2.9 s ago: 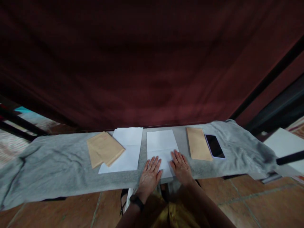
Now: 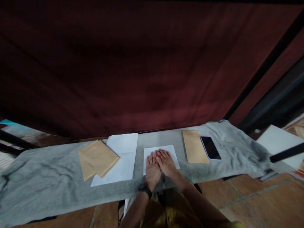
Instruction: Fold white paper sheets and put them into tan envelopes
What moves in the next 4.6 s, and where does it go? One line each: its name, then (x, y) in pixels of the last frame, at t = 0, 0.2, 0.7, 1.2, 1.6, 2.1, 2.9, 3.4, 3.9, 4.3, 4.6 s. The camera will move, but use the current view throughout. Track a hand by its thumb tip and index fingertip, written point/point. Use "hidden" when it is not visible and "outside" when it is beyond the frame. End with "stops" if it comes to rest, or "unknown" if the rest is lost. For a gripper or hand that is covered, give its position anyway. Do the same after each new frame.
left hand: (158, 164)/(160, 153) (157, 164)/(159, 153) (159, 163)/(158, 153) (159, 164)/(158, 154) (156, 164)/(158, 154) (159, 159)/(160, 151) (150, 159)/(147, 151) (153, 160)/(147, 151) stops
right hand: (159, 159)/(156, 153) (160, 159)/(158, 152) (168, 155)/(169, 147) (159, 156)/(157, 150) (162, 172)/(159, 164) (163, 176)/(160, 167) (158, 160)/(158, 152) (168, 157)/(170, 148) (159, 162)/(158, 153) (166, 165)/(165, 155) (167, 165)/(167, 155)

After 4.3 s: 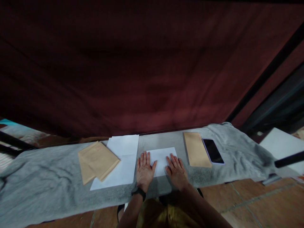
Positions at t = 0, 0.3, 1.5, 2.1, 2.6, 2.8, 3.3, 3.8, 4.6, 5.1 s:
white paper sheet: (161, 161) (160, 162) (161, 161) (161, 161) (162, 161) (162, 161) (162, 161) (161, 161) (164, 170) (162, 167)
left hand: (155, 162)/(148, 153) (155, 162)/(150, 153) (155, 163)/(155, 153) (156, 162)/(155, 153) (163, 160)/(162, 152) (161, 159)/(160, 150) (152, 176)/(151, 166) (151, 166)/(150, 161) unknown
right hand: (167, 168)/(167, 158) (169, 168)/(169, 158) (159, 161)/(158, 154) (167, 178)/(163, 170) (165, 179)/(163, 171) (166, 180)/(163, 171) (167, 180)/(163, 171) (166, 178)/(162, 167) (177, 167)/(175, 167) (178, 173)/(178, 169)

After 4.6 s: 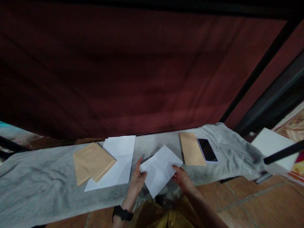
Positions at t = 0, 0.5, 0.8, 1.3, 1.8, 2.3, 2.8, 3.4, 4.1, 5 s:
right hand: (173, 166)/(171, 166) (174, 172)/(174, 168) (168, 172)/(166, 163) (162, 170)/(158, 160) (161, 163)/(161, 154) (165, 164)/(165, 155) (170, 167)/(171, 156) (165, 178)/(165, 165) (171, 179)/(170, 166) (173, 158)/(172, 161)

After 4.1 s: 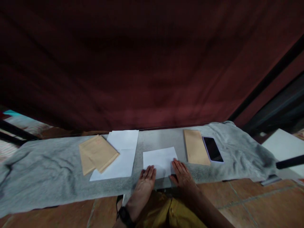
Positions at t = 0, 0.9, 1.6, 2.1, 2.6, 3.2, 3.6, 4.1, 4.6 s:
left hand: (146, 181)/(155, 171) (143, 151)/(142, 146) (164, 167)/(164, 157) (163, 178)/(165, 168) (163, 181)/(166, 172) (163, 161)/(164, 153) (159, 157)/(159, 148) stops
right hand: (172, 175)/(172, 163) (176, 155)/(175, 158) (177, 156)/(175, 149) (161, 157)/(157, 154) (164, 167)/(159, 161) (167, 179)/(163, 170) (169, 181)/(164, 172) stops

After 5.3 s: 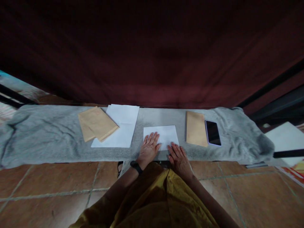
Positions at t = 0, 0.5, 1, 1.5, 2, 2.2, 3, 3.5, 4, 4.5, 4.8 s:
white paper sheet: (161, 137) (161, 139) (161, 138) (160, 138) (160, 139) (160, 138) (165, 130) (159, 136) (157, 134) (158, 130) (156, 136)
left hand: (159, 145)/(159, 136) (148, 145)/(146, 136) (155, 150)/(157, 142) (158, 146)/(160, 138) (155, 137)/(155, 129) (155, 137)/(154, 129) (141, 129)/(145, 128) (154, 136)/(153, 131) (152, 135)/(152, 132) (150, 130)/(150, 126) (151, 135)/(150, 131)
right hand: (170, 157)/(168, 147) (159, 144)/(157, 136) (160, 143)/(158, 135) (165, 139)/(165, 131) (166, 138)/(165, 131) (167, 131)/(165, 126) (177, 126)/(178, 128) (171, 135)/(171, 136) (168, 134)/(168, 134) (170, 128)/(170, 128) (168, 133)/(166, 129)

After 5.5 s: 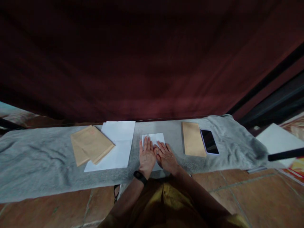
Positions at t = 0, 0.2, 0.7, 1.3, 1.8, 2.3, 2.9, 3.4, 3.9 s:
white paper sheet: (154, 150) (154, 150) (154, 150) (154, 150) (154, 150) (154, 150) (155, 150) (153, 144) (158, 151)
left hand: (156, 149)/(155, 140) (154, 150)/(153, 141) (157, 148)/(153, 139) (154, 143)/(152, 136) (151, 153)/(149, 142) (159, 165)/(158, 156) (156, 166)/(153, 154) (151, 164)/(147, 152) (137, 163)/(141, 151)
right hand: (157, 156)/(155, 148) (156, 155)/(155, 147) (163, 156)/(164, 145) (163, 156)/(164, 146) (163, 156)/(164, 146) (153, 152)/(151, 145) (164, 141)/(164, 136) (163, 133)/(163, 137) (172, 160)/(165, 157)

